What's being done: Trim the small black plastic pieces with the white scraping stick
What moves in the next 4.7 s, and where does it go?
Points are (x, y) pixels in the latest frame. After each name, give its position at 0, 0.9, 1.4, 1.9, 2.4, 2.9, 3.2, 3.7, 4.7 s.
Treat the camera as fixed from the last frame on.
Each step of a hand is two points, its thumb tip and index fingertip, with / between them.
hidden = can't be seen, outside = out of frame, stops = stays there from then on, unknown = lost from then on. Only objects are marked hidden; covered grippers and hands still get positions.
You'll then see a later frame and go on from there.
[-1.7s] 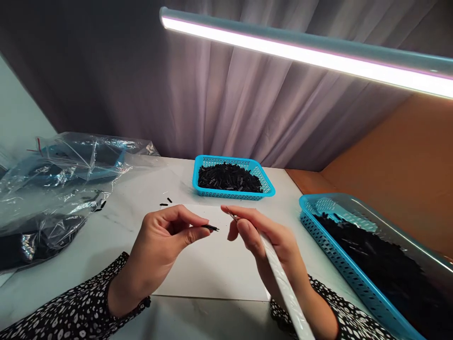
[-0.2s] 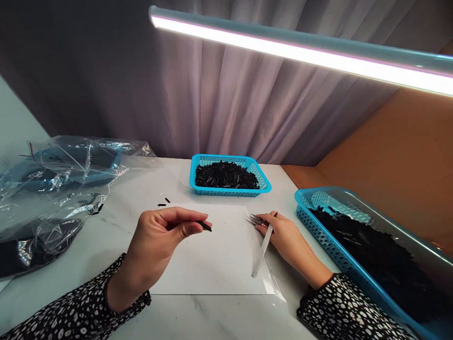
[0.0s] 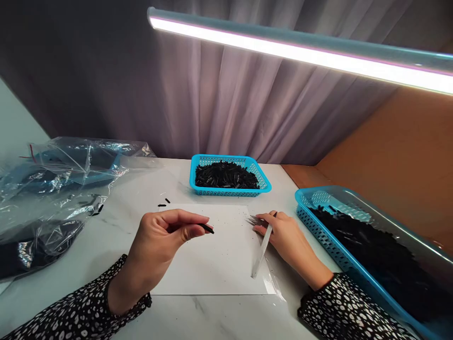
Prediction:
white scraping stick: (263, 246) (341, 258) (192, 278) (245, 234) (265, 260) (266, 264) (254, 263) (249, 266) (318, 270)
pink thread snips: (258, 222) (285, 227) stops
small black plastic piece: (208, 229) (184, 235) (175, 230) (224, 198) (223, 207) (223, 209) (222, 210) (220, 213) hidden
small black plastic piece: hidden hidden hidden hidden hidden (185, 198) (203, 204) (208, 207) (208, 218)
left hand: (211, 225)/(209, 219) (177, 190)/(192, 197) (163, 187)/(178, 197) (181, 245)/(183, 206) (188, 214)/(188, 221) (184, 197)/(184, 203) (205, 201)/(204, 208) (212, 207)/(205, 218) (219, 210)/(208, 224)
right hand: (256, 224)/(254, 219) (309, 211)/(317, 238) (173, 234)/(180, 236) (223, 202)/(225, 204) (226, 209)/(227, 216) (226, 211)/(227, 217) (224, 214)/(226, 212) (222, 215)/(224, 214) (237, 214)/(220, 204)

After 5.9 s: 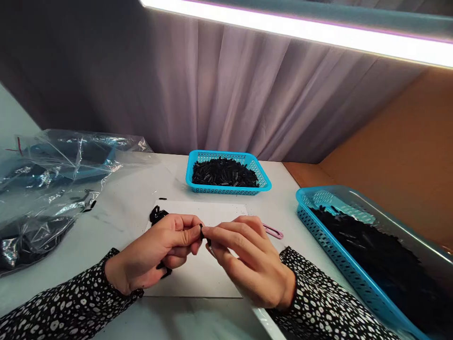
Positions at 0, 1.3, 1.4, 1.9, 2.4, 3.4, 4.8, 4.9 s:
white scraping stick: (265, 319) (282, 290) (283, 290) (262, 325) (257, 279) (246, 243) (263, 244) (265, 243)
small black plastic piece: (202, 231) (199, 237) (199, 237) (202, 239) (201, 229) (196, 212) (209, 213) (209, 213)
left hand: (214, 226)/(196, 240) (211, 228)/(198, 244) (211, 229)/(197, 245) (216, 236)/(198, 246) (211, 218)/(203, 231) (195, 210)/(189, 211) (191, 205)/(196, 203) (193, 205)/(193, 212)
right hand: (219, 244)/(211, 259) (220, 247)/(216, 257) (220, 248)/(217, 257) (217, 253)/(212, 267) (229, 210)/(218, 215) (207, 208)/(202, 202) (213, 209)/(211, 218) (213, 207)/(208, 216)

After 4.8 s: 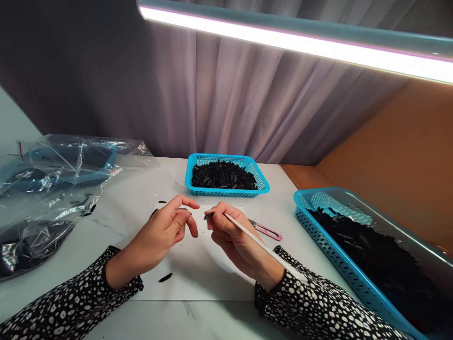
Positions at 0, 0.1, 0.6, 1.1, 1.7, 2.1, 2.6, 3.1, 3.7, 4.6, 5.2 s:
white scraping stick: (262, 246) (263, 244) (265, 259) (277, 238) (267, 275) (270, 245) (275, 263) (267, 271) (265, 251) (204, 259) (240, 258)
small black plastic piece: hidden (192, 213) (201, 217) (203, 219) (197, 223) (200, 223) (201, 218) (198, 221) (210, 211) hidden hidden
small black plastic piece: hidden hidden hidden hidden hidden hidden hidden hidden hidden (164, 237) (174, 265)
small black plastic piece: hidden hidden hidden hidden hidden hidden hidden hidden hidden (179, 219) (192, 214)
left hand: (191, 207)/(196, 206) (193, 208)/(193, 214) (205, 218)/(196, 227) (207, 214)/(196, 230) (210, 224)/(190, 226) (202, 216)/(194, 223) (199, 211)/(192, 217) (181, 190)/(180, 211) (186, 203)/(194, 220) (175, 203)/(177, 207) (193, 204)/(188, 225)
right hand: (213, 211)/(211, 221) (212, 210)/(208, 218) (207, 211)/(209, 229) (208, 215)/(210, 232) (201, 222)/(198, 226) (205, 218)/(213, 236) (205, 218)/(200, 218) (201, 221)/(199, 219) (211, 211)/(215, 220) (182, 221)/(186, 228) (193, 213)/(200, 224)

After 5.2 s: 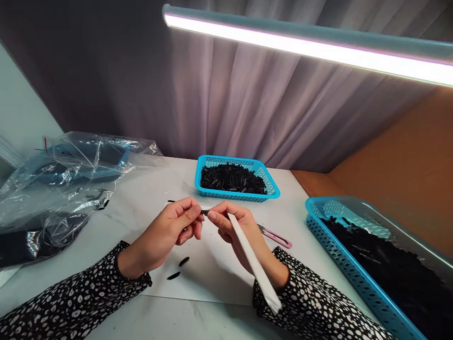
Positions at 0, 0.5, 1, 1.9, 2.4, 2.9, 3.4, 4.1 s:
white scraping stick: (253, 260) (259, 272) (283, 232) (348, 276) (244, 262) (278, 242) (275, 266) (276, 239)
small black plastic piece: hidden hidden hidden hidden (193, 220) (211, 213) (212, 209) (218, 233)
left hand: (206, 203)/(200, 224) (203, 216)/(204, 220) (207, 212)/(199, 227) (198, 239)/(209, 204) (193, 210)/(195, 199) (210, 199)/(202, 217) (191, 217)/(197, 204) (193, 209)/(191, 198)
right hand: (206, 212)/(211, 223) (209, 213)/(207, 217) (214, 213)/(226, 231) (292, 220)/(280, 217) (195, 219)/(199, 226) (216, 209)/(220, 226) (214, 207)/(212, 211) (210, 215)/(214, 226)

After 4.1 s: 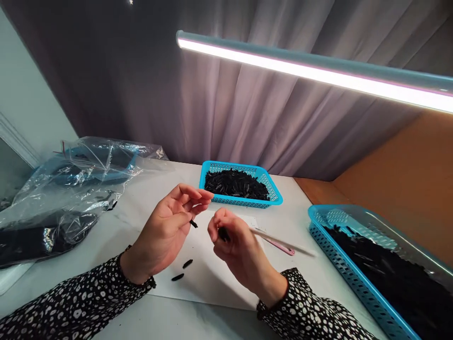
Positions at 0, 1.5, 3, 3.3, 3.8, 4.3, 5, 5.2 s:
white scraping stick: (277, 241) (293, 250) (288, 243) (279, 255) (281, 255) (283, 249) (278, 246) (281, 245)
small black plastic piece: (193, 223) (214, 216) (236, 228) hidden hidden hidden hidden hidden
small black plastic piece: hidden hidden hidden hidden hidden (205, 210) (211, 220) (211, 220)
left hand: (201, 210)/(199, 200) (194, 254)/(197, 254) (212, 215)/(206, 210) (205, 216)/(206, 205) (209, 211)/(198, 203) (208, 211)/(205, 206) (213, 220)/(203, 215) (210, 217)/(204, 212)
right hand: (216, 216)/(220, 227) (222, 214)/(221, 219) (226, 206)/(225, 219) (216, 213)/(224, 230) (220, 209)/(213, 209) (221, 208)/(215, 211) (216, 214)/(222, 232) (216, 215)/(222, 231)

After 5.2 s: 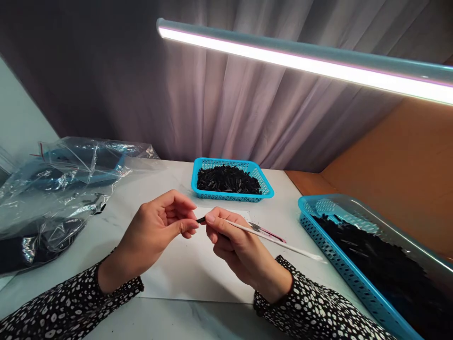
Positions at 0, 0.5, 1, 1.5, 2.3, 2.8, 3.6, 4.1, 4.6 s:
white scraping stick: (271, 240) (273, 256) (273, 247) (273, 248) (247, 255) (237, 271) (269, 273) (277, 265) (276, 241)
small black plastic piece: hidden hidden hidden hidden hidden (202, 215) (206, 212) (208, 210) (210, 209)
left hand: (200, 217)/(194, 212) (177, 230)/(180, 207) (180, 223)/(187, 219) (180, 219)/(181, 224) (208, 210)/(198, 208) (202, 204)/(199, 200) (201, 217)/(198, 224) (205, 213)/(200, 231) (203, 208)/(203, 201)
right hand: (206, 215)/(213, 230) (206, 215)/(206, 220) (206, 217)/(205, 219) (205, 219)/(203, 220) (201, 211)/(197, 209) (202, 216)/(198, 215) (210, 210)/(206, 208) (214, 205)/(211, 214) (215, 201)/(221, 218)

